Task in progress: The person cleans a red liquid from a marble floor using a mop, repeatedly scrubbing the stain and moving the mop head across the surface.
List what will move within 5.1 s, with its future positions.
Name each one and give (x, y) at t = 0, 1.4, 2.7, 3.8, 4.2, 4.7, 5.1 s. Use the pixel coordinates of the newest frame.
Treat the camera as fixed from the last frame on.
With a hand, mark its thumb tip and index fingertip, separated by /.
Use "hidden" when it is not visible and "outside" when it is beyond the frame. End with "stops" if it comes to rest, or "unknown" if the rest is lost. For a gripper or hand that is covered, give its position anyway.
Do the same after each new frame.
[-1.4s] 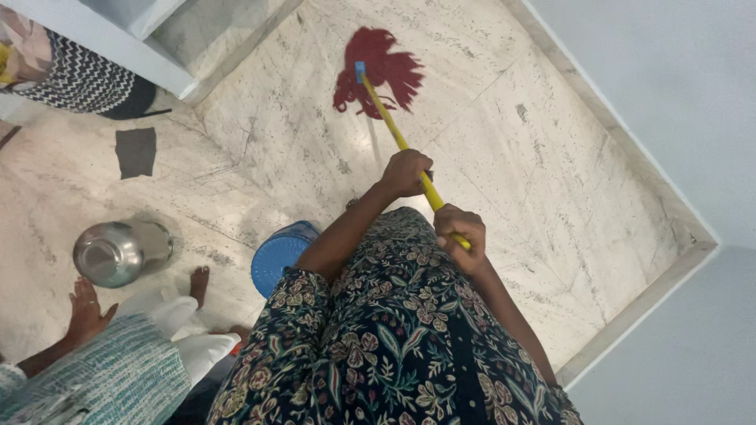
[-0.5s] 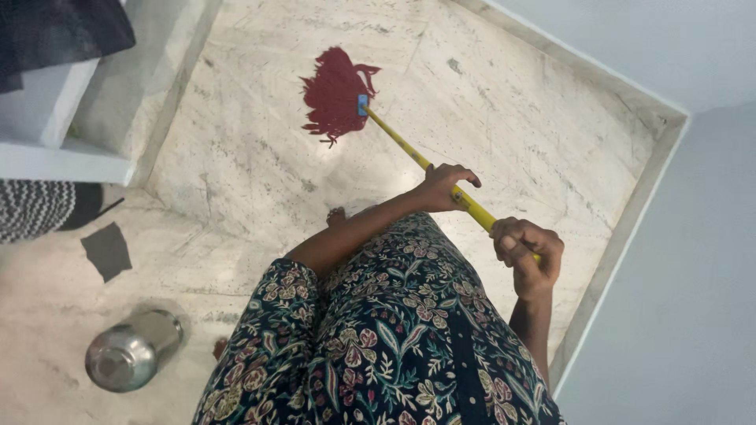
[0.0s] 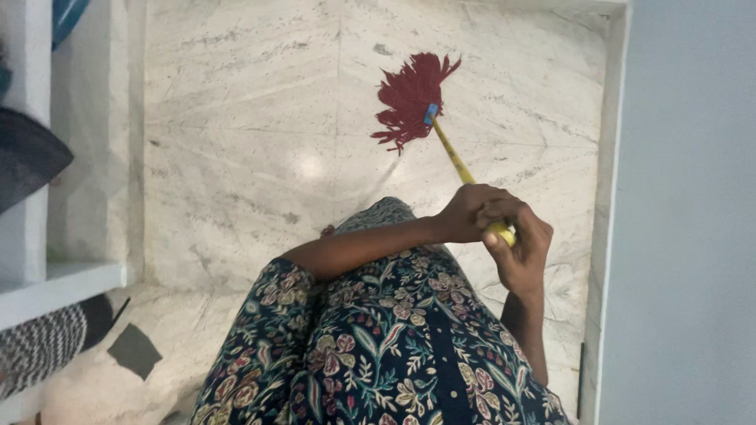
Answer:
red string mop with yellow handle: (433, 122) (206, 135) (448, 142) (288, 104) (228, 96) (310, 82) (447, 84)
left hand: (512, 235)/(505, 218) (329, 216)/(319, 201) (408, 269)/(402, 269) (362, 232)/(360, 235) (320, 193)/(318, 192) (380, 179)/(370, 160) (466, 159)/(472, 145)
right hand: (487, 231)/(489, 217) (275, 218)/(270, 202) (396, 234)/(401, 225) (336, 174)/(341, 166) (302, 158)/(300, 150) (357, 143)/(359, 137) (453, 130)/(450, 126)

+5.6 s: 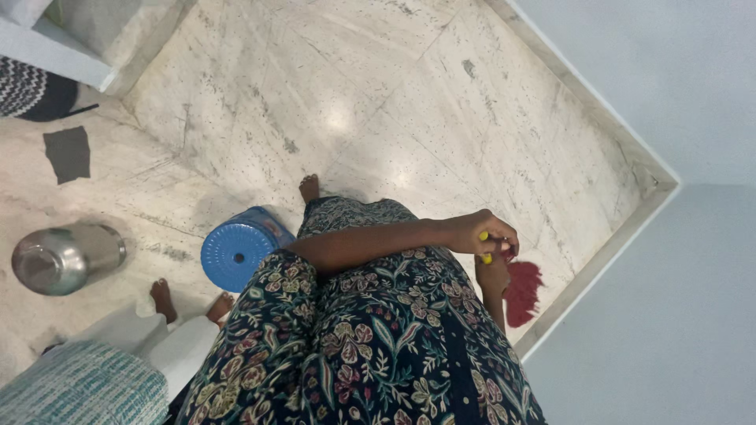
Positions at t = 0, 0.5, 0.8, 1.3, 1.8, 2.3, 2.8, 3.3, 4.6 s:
red string mop with yellow handle: (510, 281) (386, 175) (274, 117) (195, 30) (259, 104) (415, 188) (522, 236) (426, 199) (333, 52)
left hand: (505, 249)/(513, 253) (420, 220)/(436, 215) (389, 254)/(400, 241) (343, 163)/(348, 157) (387, 255)/(402, 252) (419, 306)/(435, 295) (517, 266)/(521, 270) (477, 291)/(474, 292) (447, 298)/(455, 273)
right hand: (475, 251)/(494, 241) (389, 212)/(398, 192) (321, 178)/(315, 155) (300, 151)/(298, 139) (331, 168)/(336, 161) (413, 233)/(414, 226) (475, 223)/(477, 219) (431, 218)/(435, 218) (383, 173)/(394, 179)

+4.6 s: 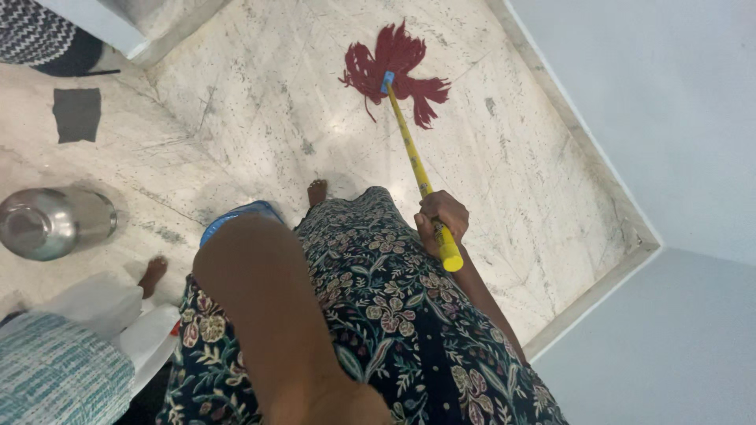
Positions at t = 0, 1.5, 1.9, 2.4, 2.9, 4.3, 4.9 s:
red string mop with yellow handle: (390, 91) (451, 126) (537, 224) (533, 279) (470, 144) outside (395, 66)
left hand: (492, 359)/(501, 335) (475, 274)/(444, 264) (508, 249)/(497, 246) (534, 261)/(525, 262) (417, 185)/(420, 190) (407, 148)/(409, 116) (500, 238)/(484, 218)
right hand: (415, 209)/(424, 217) (416, 195)/(430, 199) (484, 231)/(494, 224) (496, 247)/(504, 244) (407, 190)/(413, 180) (377, 141)/(389, 135) (407, 160)/(411, 142)

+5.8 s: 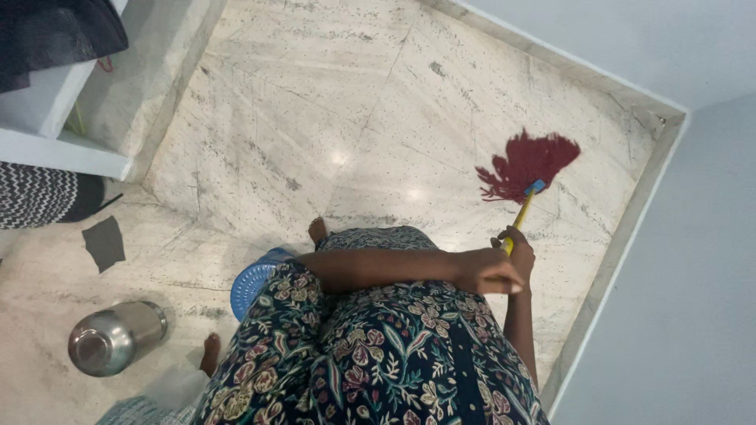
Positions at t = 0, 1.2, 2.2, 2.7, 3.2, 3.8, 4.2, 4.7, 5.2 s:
red string mop with yellow handle: (532, 192) (377, 148) (532, 231) (342, 143) (239, 69) (396, 138) (519, 220) (524, 218) (378, 102)
left hand: (511, 296)/(497, 298) (409, 300)/(392, 286) (504, 269)/(497, 268) (256, 238)/(281, 249) (293, 188)/(292, 189) (410, 242)/(397, 225) (511, 246)/(504, 242) (500, 264)/(495, 264) (385, 238)/(379, 238)
right hand: (491, 242)/(499, 240) (371, 218)/(384, 218) (487, 250)/(497, 241) (325, 211)/(317, 199) (281, 161)/(286, 148) (387, 197)/(393, 187) (492, 235)/(495, 232) (486, 233)/(491, 229) (378, 178)/(379, 173)

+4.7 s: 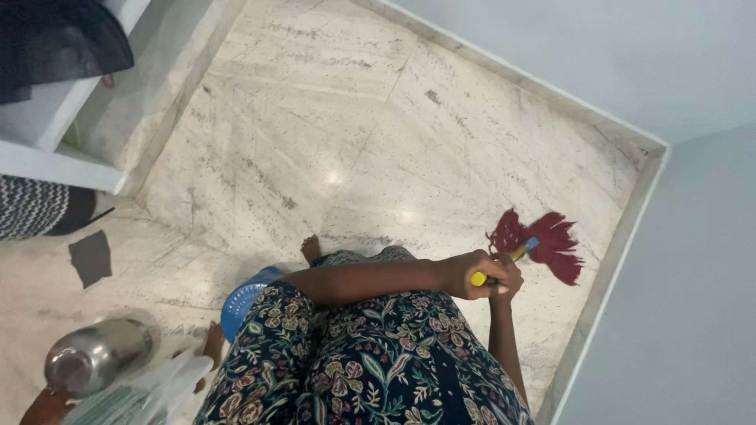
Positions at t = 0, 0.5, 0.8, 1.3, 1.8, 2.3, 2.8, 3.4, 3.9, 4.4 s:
red string mop with yellow handle: (526, 247) (385, 130) (282, 113) (271, 104) (420, 135) (493, 220) (421, 183) (240, 120) (268, 129) (458, 174)
left hand: (502, 293)/(497, 293) (389, 265)/(383, 265) (347, 239)/(344, 234) (309, 216)/(302, 203) (432, 239)/(438, 223) (454, 280)/(465, 281) (391, 270)/(403, 266) (283, 235)/(284, 228) (262, 221)/(261, 212) (379, 196)/(388, 196)
right hand: (488, 260)/(492, 256) (381, 203)/(382, 197) (324, 194)/(325, 187) (310, 182)/(313, 179) (425, 193)/(422, 188) (455, 242)/(468, 236) (398, 227)/(408, 221) (271, 210)/(264, 191) (273, 213)/(280, 207) (393, 219)/(402, 213)

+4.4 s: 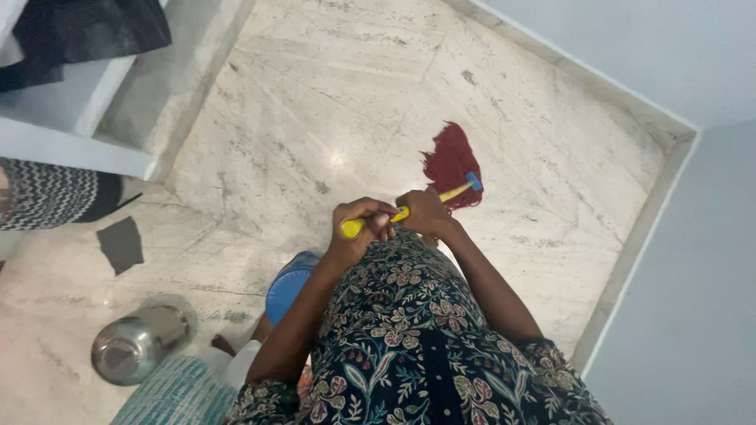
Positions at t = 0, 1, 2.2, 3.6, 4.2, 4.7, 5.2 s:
red string mop with yellow handle: (469, 184) (390, 154) (556, 177) (278, 97) (339, 142) (507, 179) (540, 220)
left hand: (382, 212)/(391, 211) (245, 312)/(270, 272) (494, 193)/(498, 206) (239, 212)/(264, 212) (221, 229)/(255, 215) (467, 189)/(471, 203) (513, 244)/(512, 248)
right hand: (397, 224)/(406, 218) (325, 226)/(311, 209) (488, 195)/(498, 193) (281, 189)/(279, 171) (296, 206)/(297, 180) (456, 197)/(474, 177) (492, 229)/(506, 212)

